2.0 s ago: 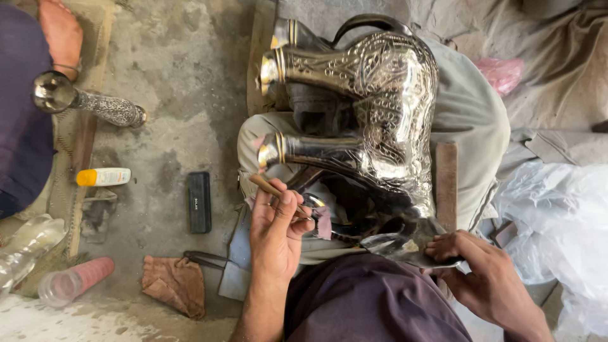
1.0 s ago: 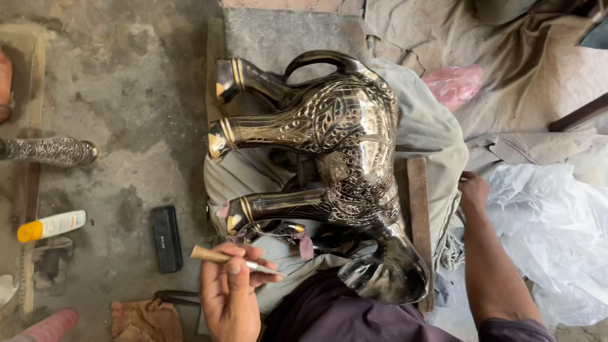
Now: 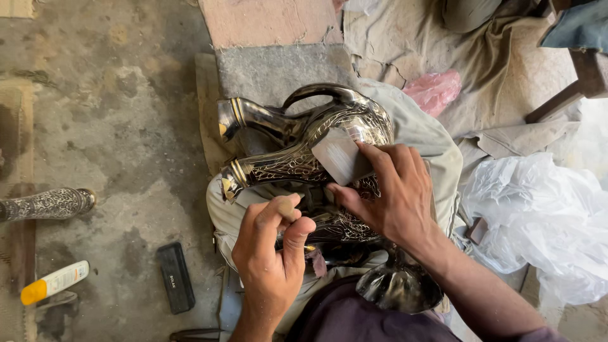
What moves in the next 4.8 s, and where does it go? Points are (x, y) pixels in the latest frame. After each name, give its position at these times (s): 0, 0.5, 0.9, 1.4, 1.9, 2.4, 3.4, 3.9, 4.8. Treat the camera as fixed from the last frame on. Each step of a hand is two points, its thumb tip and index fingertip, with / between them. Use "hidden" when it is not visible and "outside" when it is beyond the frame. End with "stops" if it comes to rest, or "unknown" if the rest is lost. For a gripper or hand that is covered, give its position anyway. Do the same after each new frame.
engraved metal elephant statue: (350, 192) (350, 192) (350, 192) (350, 192) (350, 192) (349, 191) (339, 188) (338, 195) (336, 190)
wooden-handled engraving tool: (291, 209) (366, 235) (352, 249) (363, 253) (387, 230) (379, 209) (371, 195) (378, 198) (369, 178)
left hand: (311, 214)/(295, 197) (381, 256)/(374, 238) (365, 249)/(352, 221) (364, 245)/(361, 234) (360, 221)/(312, 171) (353, 193)/(313, 146) (353, 189)/(318, 144) stops
right hand: (331, 187)/(364, 139) (395, 258)/(391, 217) (365, 269)/(362, 249) (367, 269)/(357, 251) (386, 244)/(392, 222) (379, 224)/(380, 205) (378, 212)/(375, 193) (379, 204)/(376, 192) (373, 203)/(375, 192)

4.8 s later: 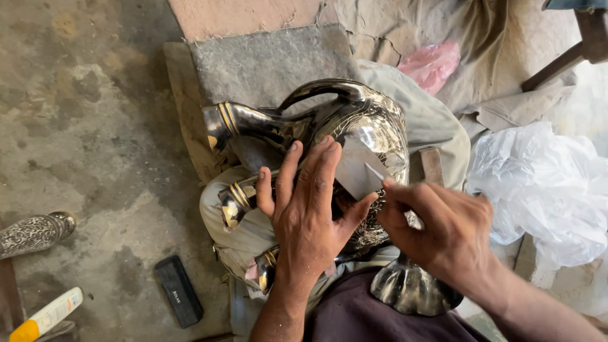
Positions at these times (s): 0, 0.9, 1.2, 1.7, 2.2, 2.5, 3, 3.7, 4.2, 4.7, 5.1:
engraved metal elephant statue: (359, 207) (363, 208) (364, 208) (367, 207) (370, 215) (370, 223) (370, 214) (372, 207) (376, 213) (377, 200) (371, 192)
wooden-handled engraving tool: (387, 182) (402, 210) (402, 205) (404, 201) (405, 196) (415, 205) (413, 208) (491, 247) (506, 243) (454, 212) (399, 192)
flat grey sharpening stone: (359, 171) (360, 173) (360, 175) (363, 174) (364, 187) (365, 197) (364, 188) (364, 173) (367, 177) (367, 167) (363, 157)
left hand: (374, 196)/(333, 147) (373, 197)/(335, 147) (375, 198)/(335, 147) (374, 198)/(335, 148) (381, 206)/(339, 154) (384, 211)/(341, 157) (381, 206)/(339, 156) (378, 188)/(333, 134) (380, 195)/(334, 136) (377, 192)/(331, 134) (371, 182)/(329, 129)
right hand: (392, 210)/(396, 200) (398, 203)/(403, 201) (400, 216)/(403, 206) (399, 211)/(403, 203) (405, 204)/(407, 197) (409, 207)/(410, 199) (403, 214)/(408, 199) (482, 246)/(494, 223) (499, 245)/(512, 222) (446, 222)/(452, 197) (405, 205)/(401, 182)

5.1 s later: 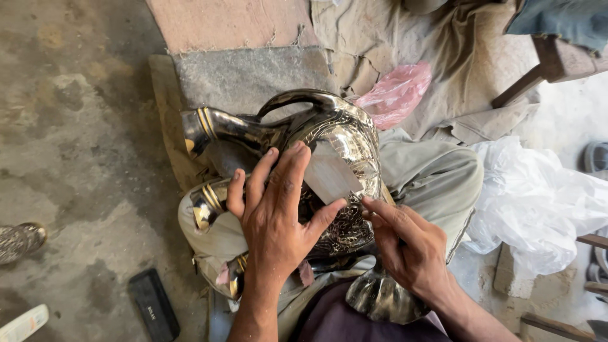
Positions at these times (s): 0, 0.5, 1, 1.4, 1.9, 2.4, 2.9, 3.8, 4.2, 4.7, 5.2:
engraved metal elephant statue: (342, 207) (332, 199) (333, 197) (332, 198) (333, 200) stops
wooden-handled engraving tool: (371, 207) (370, 201) (369, 199) (366, 188) (359, 176) (368, 203) (364, 190) (355, 174) (354, 176) (372, 199) (370, 200)
right hand: (377, 220)/(371, 198) (376, 215)/(371, 191) (383, 209)/(373, 188) (376, 193)/(368, 175) (379, 195)/(364, 179) (374, 202)/(365, 186) (379, 199)/(365, 185) (372, 189)/(357, 174) (373, 187)/(358, 174) (360, 216)/(369, 185) (378, 216)/(370, 192)

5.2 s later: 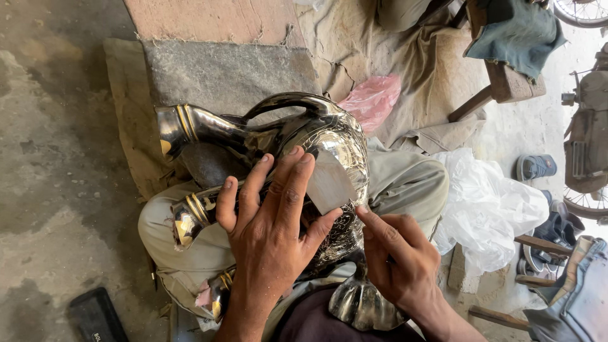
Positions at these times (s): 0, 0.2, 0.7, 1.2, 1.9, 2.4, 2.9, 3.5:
engraved metal elephant statue: (334, 220) (334, 219) (333, 221) (335, 218) (334, 222) (335, 223) (336, 220) (348, 192)
wooden-handled engraving tool: (364, 215) (362, 214) (364, 212) (358, 187) (364, 212) (356, 185) (404, 199) (380, 75)
flat grey sharpening stone: (329, 182) (330, 182) (332, 184) (333, 181) (334, 184) (332, 183) (356, 178) (367, 69)
left hand: (336, 208)/(304, 155) (339, 207)/(305, 154) (340, 206)/(308, 153) (344, 208)/(310, 154) (343, 209)/(310, 157) (345, 210)/(309, 158) (350, 221)/(299, 159) (327, 205)/(308, 193)
right hand: (370, 229)/(365, 208) (366, 226)/(364, 206) (365, 214)/(359, 201) (363, 206)/(358, 196) (363, 211)/(356, 197) (367, 206)/(360, 192) (354, 205)/(395, 148) (371, 71)/(378, 71)

